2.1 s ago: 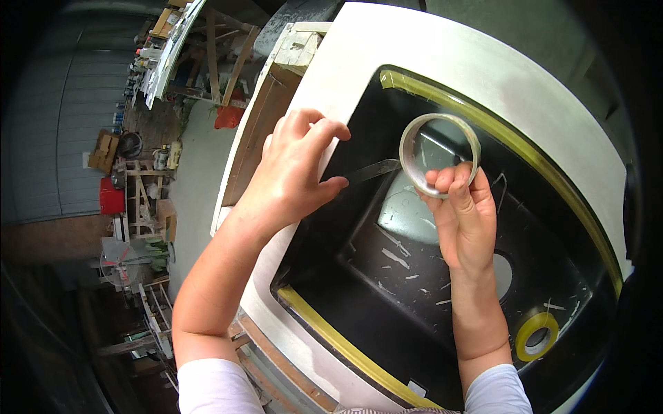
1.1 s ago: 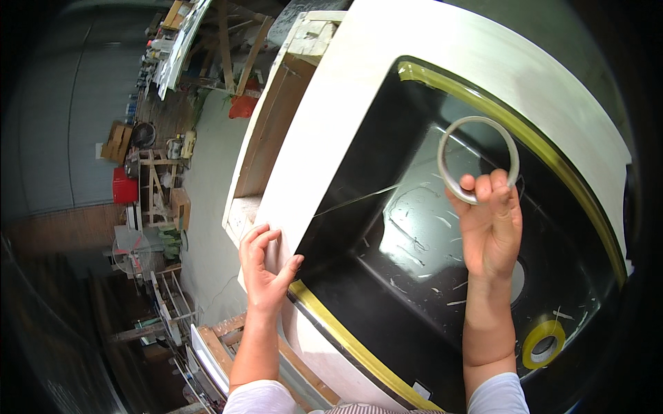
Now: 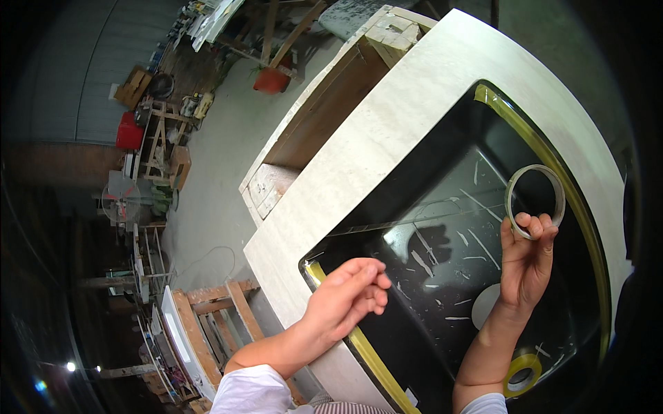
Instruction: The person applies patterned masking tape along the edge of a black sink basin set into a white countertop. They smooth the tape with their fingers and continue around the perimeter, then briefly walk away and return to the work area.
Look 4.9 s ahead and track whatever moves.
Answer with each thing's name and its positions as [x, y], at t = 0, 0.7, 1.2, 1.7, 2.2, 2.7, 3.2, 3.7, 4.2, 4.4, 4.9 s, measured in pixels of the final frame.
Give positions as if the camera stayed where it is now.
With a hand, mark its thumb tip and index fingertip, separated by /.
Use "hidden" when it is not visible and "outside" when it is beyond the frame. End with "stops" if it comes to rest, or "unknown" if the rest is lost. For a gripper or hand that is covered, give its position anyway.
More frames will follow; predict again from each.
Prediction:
clear tape roll with patterned core: [536, 202] [540, 195] [538, 191] [535, 191] [531, 183] [524, 177] [513, 170] [508, 167] [530, 193] [527, 181] [522, 172]
left hand: [368, 266]/[381, 265] [350, 223]/[370, 234] [346, 218]/[361, 238] [343, 215]/[358, 236] [330, 244]/[331, 251] [363, 208]/[346, 189] [380, 177]/[376, 153] [380, 201]/[370, 156] [328, 223]/[324, 196] [331, 221]/[326, 195] [341, 213]/[335, 189]
right hand: [555, 234]/[545, 234] [560, 232]/[551, 230] [557, 226]/[547, 221] [555, 226]/[545, 217] [545, 215]/[536, 211] [536, 210]/[530, 208] [522, 202]/[516, 195] [512, 198]/[507, 193] [546, 229]/[535, 225] [544, 216]/[533, 211] [538, 207]/[526, 199]

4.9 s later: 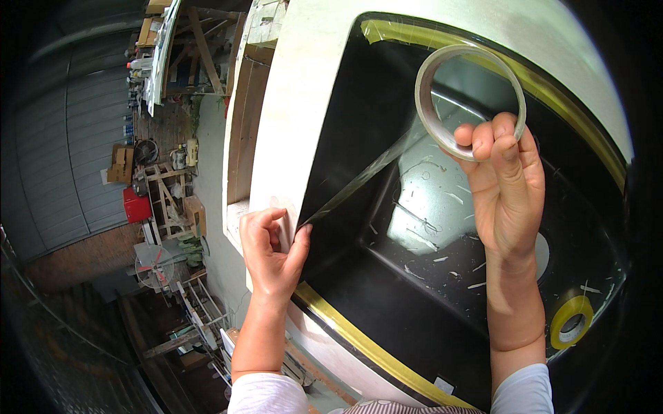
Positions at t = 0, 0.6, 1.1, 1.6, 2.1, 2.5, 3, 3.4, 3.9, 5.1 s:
clear tape roll with patterned core: [470, 102] [468, 108] [502, 140] [494, 121] [458, 87] [446, 78] [434, 71] [434, 71] [433, 72] [429, 90]
left hand: [304, 228]/[281, 211] [311, 216]/[286, 201] [311, 228]/[283, 209] [374, 259]/[370, 256] [327, 187]/[358, 186] [318, 181]/[357, 196] [314, 182]/[359, 197] [308, 182]/[358, 195] [305, 180]/[356, 193] [315, 164]/[292, 163]
right hand: [513, 143]/[492, 136] [504, 145]/[490, 143] [553, 193]/[527, 170] [539, 163]/[520, 154] [500, 118]/[484, 116] [491, 109]/[472, 104] [479, 103]/[462, 92] [475, 105]/[460, 97] [472, 108]/[458, 96] [433, 138]/[436, 121]

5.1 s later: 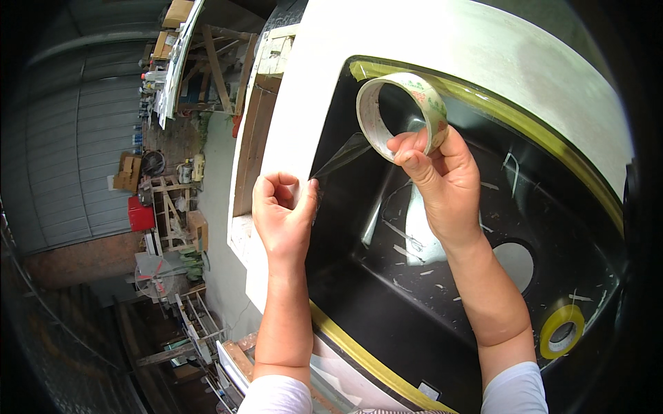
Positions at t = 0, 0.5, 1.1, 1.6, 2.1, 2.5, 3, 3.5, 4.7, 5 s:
clear tape roll with patterned core: [402, 119] [399, 120] [392, 123] [391, 127] [386, 127] [382, 131] [488, 223] [473, 206] [491, 186] [511, 211]
left hand: [312, 182]/[292, 181] [324, 172]/[300, 178] [328, 146]/[373, 157] [327, 143]/[379, 136] [318, 160]/[364, 176] [328, 144]/[374, 136] [328, 138]/[375, 153] [333, 123]/[380, 138] [332, 137]/[379, 149] [318, 155]/[365, 164]
right hand: [404, 159]/[409, 145] [400, 152]/[411, 150] [397, 156]/[407, 152] [396, 166]/[404, 157] [387, 164]/[391, 155] [386, 173]/[390, 156] [490, 263]/[489, 237] [483, 237]/[483, 233] [499, 217]/[500, 214] [524, 250]/[520, 241]

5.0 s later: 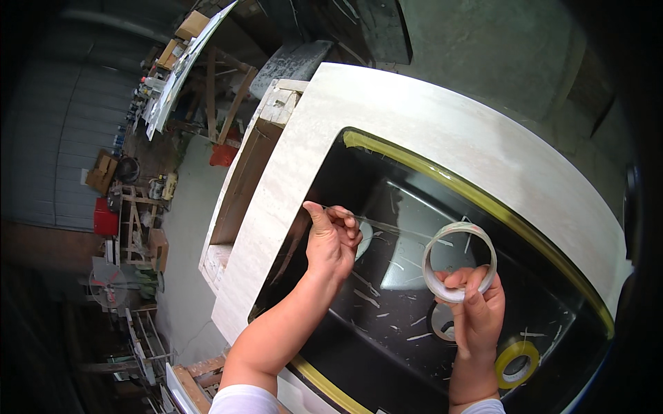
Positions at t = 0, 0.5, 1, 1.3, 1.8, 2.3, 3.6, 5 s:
clear tape roll with patterned core: [460, 262] [456, 249] [442, 239] [442, 238] [435, 236] [431, 229] hidden [431, 230]
left hand: [301, 202]/[340, 216] [318, 191]/[357, 202] [316, 179]/[356, 192] [315, 178]/[356, 191] [314, 174]/[357, 189] [311, 177]/[350, 194] [327, 159]/[353, 173] [318, 169]/[354, 179]
right hand: [470, 291]/[468, 286] [468, 279]/[464, 273] [454, 266]/[451, 261] [453, 265]/[450, 260] [443, 263]/[443, 258] [436, 256]/[438, 253] unknown

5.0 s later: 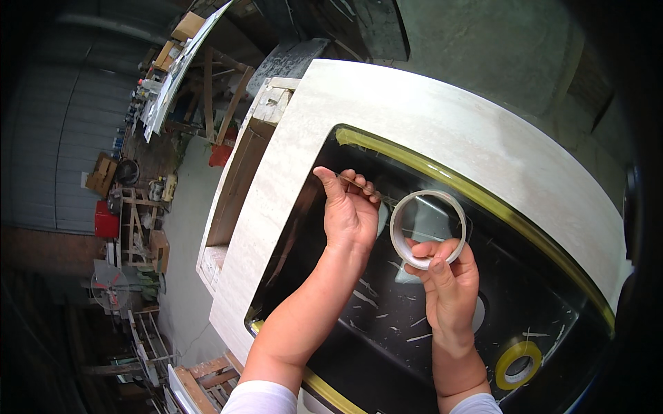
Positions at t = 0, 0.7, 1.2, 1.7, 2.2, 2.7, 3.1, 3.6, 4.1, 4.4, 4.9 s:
clear tape roll with patterned core: [428, 230] [424, 221] [422, 229] [417, 222] [416, 220] [416, 217] [409, 215] [401, 216] [397, 208] [398, 203] [394, 192]
left hand: [311, 169]/[349, 178] [319, 162]/[354, 173] [318, 163]/[352, 178] [316, 156]/[352, 170] [315, 156]/[352, 170] [306, 164]/[348, 181] [310, 178]/[342, 199] [323, 147]/[356, 170] [325, 140]/[355, 166] [326, 137]/[359, 160] [331, 134]/[368, 142]
right hand: [433, 259]/[435, 253] [428, 249]/[430, 246] [425, 259]/[431, 255] [420, 251]/[424, 247] unknown

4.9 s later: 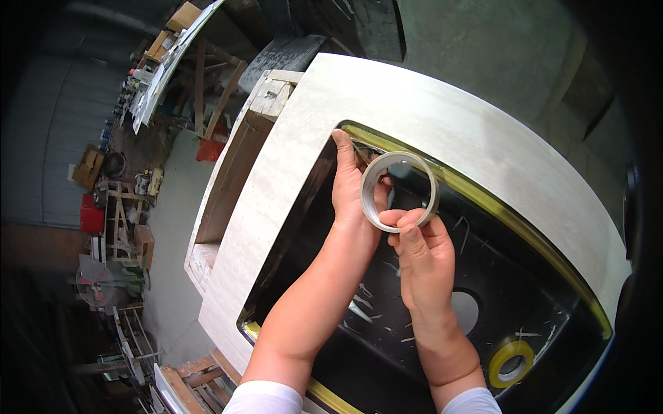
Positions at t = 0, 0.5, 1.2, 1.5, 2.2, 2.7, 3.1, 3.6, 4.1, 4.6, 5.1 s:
clear tape roll with patterned core: [400, 193] [403, 190] [402, 169] [402, 166] [405, 171] [407, 170] [406, 186] [408, 181] [407, 162] [397, 168] [391, 172]
left hand: [333, 131]/[369, 141] [337, 132]/[361, 148] [346, 124]/[372, 135] [348, 124]/[378, 135] [349, 129]/[376, 146] [348, 128]/[379, 138] [346, 135]/[373, 134] [345, 135]/[373, 137] [349, 133]/[383, 139] [351, 129]/[386, 136] [350, 127]/[383, 137]
right hand: [409, 227]/[404, 220] [434, 220]/[413, 211] [433, 195]/[412, 183] [431, 193]/[411, 181] [428, 204]/[412, 191] [429, 202]/[413, 192] [420, 225]/[406, 213] [424, 212]/[411, 199] [424, 197]/[410, 181] [411, 203]/[398, 190] [408, 206]/[399, 192]

